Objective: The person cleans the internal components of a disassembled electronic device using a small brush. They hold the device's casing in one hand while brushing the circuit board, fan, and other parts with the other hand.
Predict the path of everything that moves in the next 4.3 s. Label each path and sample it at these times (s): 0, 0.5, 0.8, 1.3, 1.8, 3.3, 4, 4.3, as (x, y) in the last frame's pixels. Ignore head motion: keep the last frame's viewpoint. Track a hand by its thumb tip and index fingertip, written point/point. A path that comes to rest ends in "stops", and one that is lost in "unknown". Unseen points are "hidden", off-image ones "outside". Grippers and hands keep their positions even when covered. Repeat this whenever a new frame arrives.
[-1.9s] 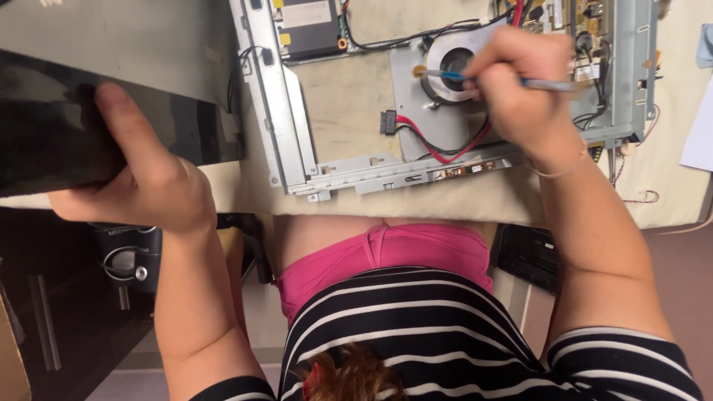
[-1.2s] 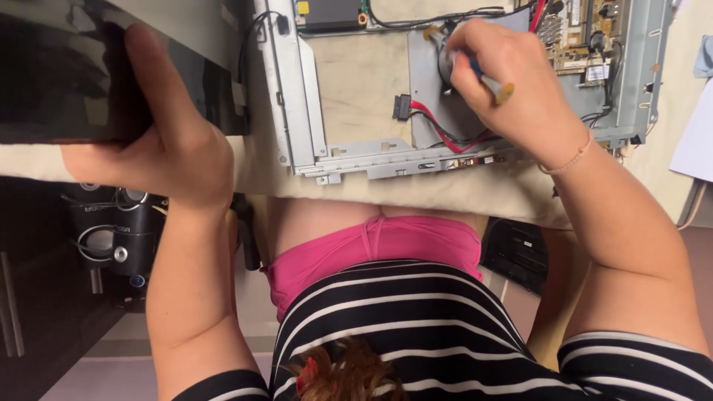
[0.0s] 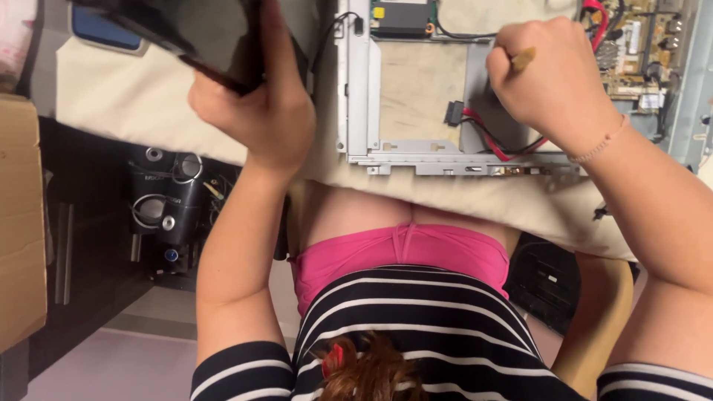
small blue-handled brush: (517, 62) (516, 119) (565, 145) (540, 138) (561, 155) (496, 70) outside outside
black LCD screen panel: (217, 36) (210, 33) (230, 28) (258, 28) (249, 31) outside outside outside
left hand: (266, 13)/(268, 49) (260, 8)/(255, 31) (258, 2)/(248, 20) (261, 2)/(235, 7) (240, 3)/(206, 9) (251, 12)/(253, 36) (260, 17)/(266, 53) (257, 14)/(259, 49)
right hand: (505, 55)/(521, 76) (518, 118)/(506, 115) (566, 137)/(538, 136) (550, 139)/(526, 139) (553, 146)/(528, 162) (494, 58)/(470, 73) outside/(443, 13) outside

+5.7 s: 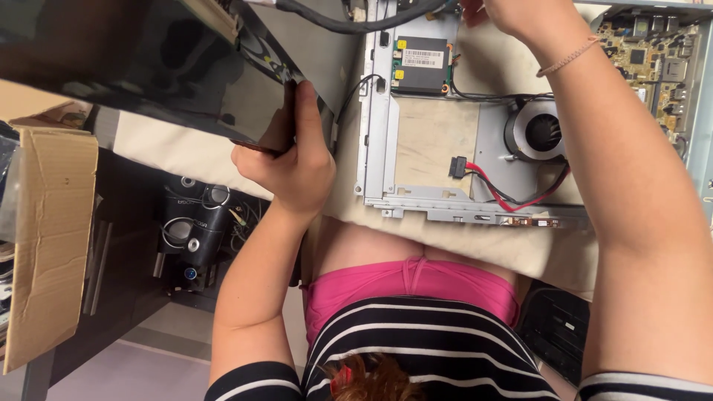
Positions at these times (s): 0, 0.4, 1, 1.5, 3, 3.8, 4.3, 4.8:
small blue-handled brush: hidden hidden hidden hidden (439, 80) (417, 152) (432, 195) (434, 161)
black LCD screen panel: (192, 62) (190, 66) (192, 64) (189, 62) (202, 68) (241, 98) (242, 106) (245, 103)
left hand: (303, 88)/(308, 116) (307, 89)/(308, 116) (305, 89)/(307, 114) (306, 92)/(311, 116) (308, 90)/(311, 116) (307, 90)/(315, 120) (308, 90)/(314, 125) (315, 93)/(319, 133)

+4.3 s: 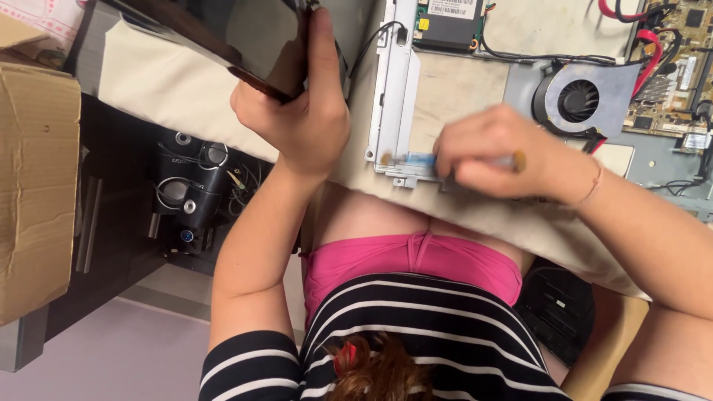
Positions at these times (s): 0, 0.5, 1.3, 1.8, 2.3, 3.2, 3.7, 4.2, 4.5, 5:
small blue-handled brush: (450, 160) (456, 122) (461, 107) (481, 70) outside (486, 19) outside outside outside outside
black LCD screen panel: (239, 36) (243, 33) (230, 17) (212, 9) outside (227, 2) outside outside outside outside
left hand: (319, 20)/(325, 68) (328, 24)/(330, 78) (322, 21)/(328, 70) (325, 21)/(327, 71) (315, 20)/(323, 72) (310, 19)/(308, 38) (297, 16)/(290, 16) (308, 17)/(305, 38) (304, 14)/(284, 15) (312, 9)/(290, 13)
right hand: (455, 150)/(446, 171) (464, 144)/(444, 159) (474, 105)/(442, 120) (484, 65)/(459, 77) outside (505, 23)/(492, 7) (461, 21)/outside (536, 28)/outside (584, 29)/(566, 4) (664, 37)/(650, 12)

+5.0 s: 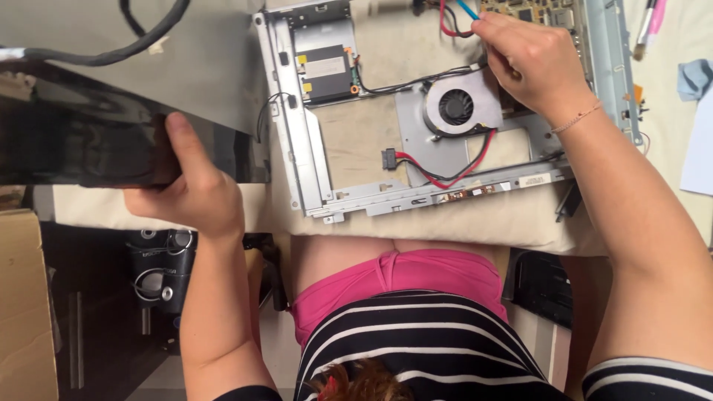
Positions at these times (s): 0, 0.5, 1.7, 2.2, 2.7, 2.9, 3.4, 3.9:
small blue-handled brush: (472, 14) (544, 4) hidden hidden (685, 140) (661, 131) (542, 180) (425, 229)
black LCD screen panel: (128, 95) (148, 82) (183, 72) (236, 81) (236, 79) (222, 77) (124, 116) (112, 126)
left hand: (174, 117)/(161, 123) (171, 112)/(157, 121) (169, 110)/(135, 113) (172, 104)/(154, 115) (175, 103)/(157, 117) (174, 102)/(149, 116) (171, 118)/(162, 123) (177, 123)/(174, 135)
right hand: (496, 42)/(475, 28) (564, 26)/(543, 14) unknown

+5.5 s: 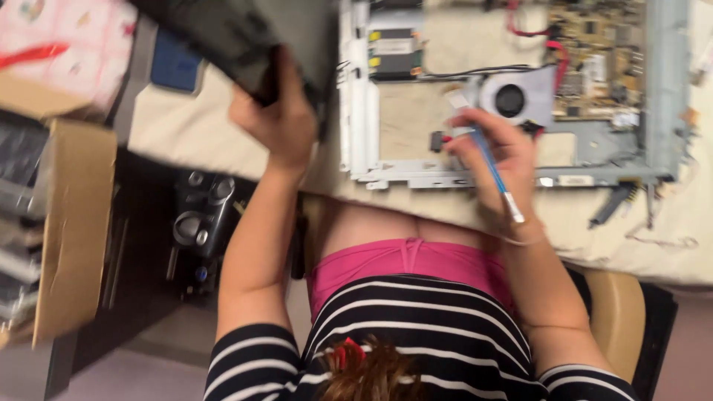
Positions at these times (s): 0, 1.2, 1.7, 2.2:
small blue-handled brush: (485, 154) (699, 165) stops
black LCD screen panel: (256, 47) outside outside (592, 29)
left hand: (282, 57)/(280, 70) (310, 95)/(322, 26) (305, 43)/(317, 53) (313, 41)/(325, 45)

